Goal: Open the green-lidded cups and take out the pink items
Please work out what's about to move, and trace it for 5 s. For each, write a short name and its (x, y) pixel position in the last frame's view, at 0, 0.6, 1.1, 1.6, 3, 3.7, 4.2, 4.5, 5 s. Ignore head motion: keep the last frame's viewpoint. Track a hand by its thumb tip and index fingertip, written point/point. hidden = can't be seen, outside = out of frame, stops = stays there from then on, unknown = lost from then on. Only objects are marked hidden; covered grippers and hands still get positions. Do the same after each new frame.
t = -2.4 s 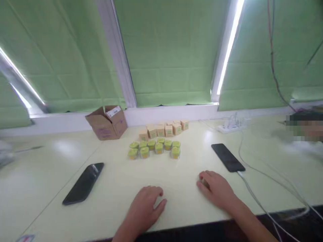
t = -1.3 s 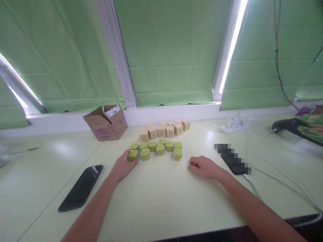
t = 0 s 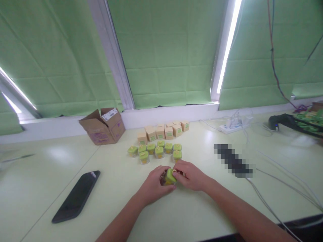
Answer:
green cup lid: (171, 175) (172, 175) (172, 175) (173, 171) (180, 171) (180, 171) (179, 170) (174, 174) (173, 176)
clear plastic cup: (168, 182) (169, 181) (167, 181) (165, 181) (155, 167) stops
pale pink cylinder: hidden hidden hidden hidden (179, 176) (179, 176) (178, 177) (176, 181) (175, 182)
small yellow ring pull: (174, 171) (176, 171) (176, 170) (177, 166) (183, 161) hidden hidden hidden hidden
left hand: (173, 187)/(172, 171) (172, 186)/(172, 175) (172, 185)/(171, 175) (168, 187)/(168, 177) (156, 171)/(153, 158) (166, 185)/(165, 189) (167, 181)/(170, 173) (170, 182)/(172, 170) (173, 183)/(176, 172)
right hand: (175, 174)/(176, 176) (177, 173)/(175, 175) (177, 171)/(176, 175) (179, 168)/(178, 171) (184, 161)/(183, 163) (179, 176)/(181, 170) (180, 172)/(180, 174) (178, 174)/(176, 180) (177, 173)/(174, 177)

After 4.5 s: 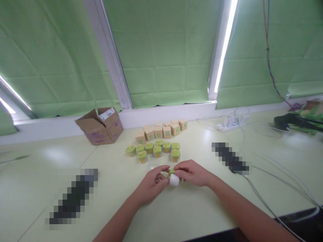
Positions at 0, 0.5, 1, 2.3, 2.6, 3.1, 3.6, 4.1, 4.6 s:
green cup lid: (172, 173) (171, 174) (170, 174) (167, 178) (167, 176) (166, 176) (165, 172) stops
pale pink cylinder: (174, 180) (173, 180) (172, 176) (171, 179) (172, 175) (173, 173) (180, 166) (183, 163) (184, 162)
left hand: (168, 181)/(170, 169) (171, 181)/(174, 171) (170, 177)/(170, 172) (164, 181)/(173, 176) (168, 185)/(173, 168) (168, 183)/(170, 171) (163, 179)/(165, 167) stops
right hand: (176, 173)/(174, 178) (175, 172)/(172, 176) (172, 188)/(168, 171) (171, 184)/(170, 177) (172, 182)/(169, 171) (173, 180)/(171, 171) (179, 170)/(177, 163) (183, 167)/(181, 161) (181, 166)/(180, 158)

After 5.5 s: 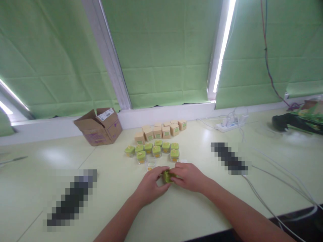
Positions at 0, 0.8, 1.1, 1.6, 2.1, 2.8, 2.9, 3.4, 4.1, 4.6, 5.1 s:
right hand: (172, 179)/(171, 176) (172, 181)/(173, 182) (173, 181)/(173, 182) (173, 179)/(174, 180) (172, 180)/(174, 181) (172, 179)/(173, 180) (172, 179)/(173, 180) (172, 178)/(172, 178) (171, 179)/(173, 178) (174, 180)/(173, 179) (180, 167)/(178, 168)

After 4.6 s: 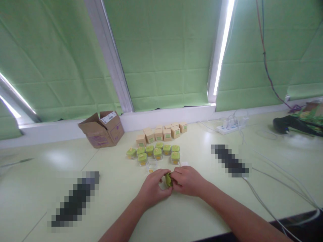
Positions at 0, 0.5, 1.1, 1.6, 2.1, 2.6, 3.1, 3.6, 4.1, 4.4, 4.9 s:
green cup lid: (169, 180) (168, 176) (165, 175) (161, 171) (160, 169) stops
clear plastic cup: (151, 168) (151, 168) (151, 168) (151, 161) stops
small yellow ring pull: hidden (180, 167) (192, 158) (191, 161) (191, 158) hidden hidden hidden hidden hidden (191, 161)
green cup lid: (175, 156) (175, 156) (175, 156) (175, 156) (175, 156) (175, 156) (175, 156) (173, 157) (172, 157) (171, 166) (169, 175)
clear plastic cup: (175, 162) (175, 162) (175, 162) (175, 162) (175, 162) (175, 162) (175, 161) (173, 163) (172, 163) (171, 173) (169, 182)
left hand: (168, 187)/(171, 173) (167, 184)/(168, 171) (165, 182)/(166, 172) (160, 177)/(160, 169) (159, 175)/(159, 165) (161, 175)/(160, 170) (168, 184)/(166, 187) (169, 184)/(168, 185) (168, 181)/(166, 178) (168, 180)/(165, 169) (169, 184)/(169, 170)
right hand: (174, 181)/(174, 180) (180, 169)/(179, 170) (193, 159)/(193, 160) (195, 162)/(192, 163) (195, 159)/(190, 158) (182, 159)/(180, 155) (176, 163)/(177, 152) (174, 163)/(176, 154) (173, 165)/(175, 154) (175, 175)/(172, 163) (173, 185)/(169, 172)

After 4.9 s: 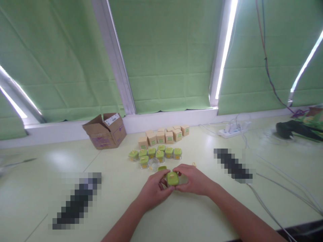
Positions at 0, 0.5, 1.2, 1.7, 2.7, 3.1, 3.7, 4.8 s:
green cup lid: (173, 178) (172, 182) (172, 182) (172, 182) (174, 179) (181, 176) (184, 182) (184, 181)
clear plastic cup: (172, 185) (170, 188) (169, 188) (169, 188) (168, 186) (166, 183) (164, 177) (163, 177)
left hand: (172, 187)/(172, 173) (171, 191)/(172, 177) (171, 193)/(172, 178) (171, 192)/(172, 179) (170, 192)/(170, 179) (168, 190)/(169, 176) (164, 182)/(163, 170) (164, 179)/(162, 167)
right hand: (177, 188)/(173, 175) (175, 188)/(173, 180) (176, 182)/(175, 184) (176, 181)/(174, 183) (179, 176)/(178, 178) (184, 169)/(184, 174) (185, 174)/(185, 179) (184, 171)/(182, 172)

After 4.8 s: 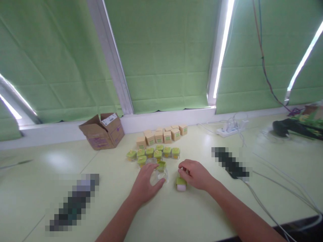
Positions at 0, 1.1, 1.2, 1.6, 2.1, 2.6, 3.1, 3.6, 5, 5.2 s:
green cup lid: (181, 181) (181, 180) (181, 180) (180, 179) (179, 178) (172, 183) (171, 187) (169, 187) (169, 184) (169, 185)
pale pink cylinder: (181, 188) (181, 187) (180, 187) (180, 186) (180, 185) (177, 187) (176, 190) (174, 184) (175, 186) (174, 188)
left hand: (161, 179)/(160, 167) (167, 192)/(166, 196) (167, 192)/(166, 196) (167, 190)/(165, 195) (167, 192)/(166, 195) (169, 193)/(173, 176) (171, 199)/(177, 181) (170, 195)/(171, 182) (168, 188)/(173, 183) (168, 190)/(173, 186)
right hand: (181, 170)/(180, 171) (180, 185)/(182, 179) (180, 187)/(182, 180) (179, 184)/(181, 180) (178, 178)/(182, 181) (177, 178)/(176, 185) (174, 179)/(174, 180) (174, 191)/(170, 178) (172, 195)/(166, 181) (172, 196)/(168, 184)

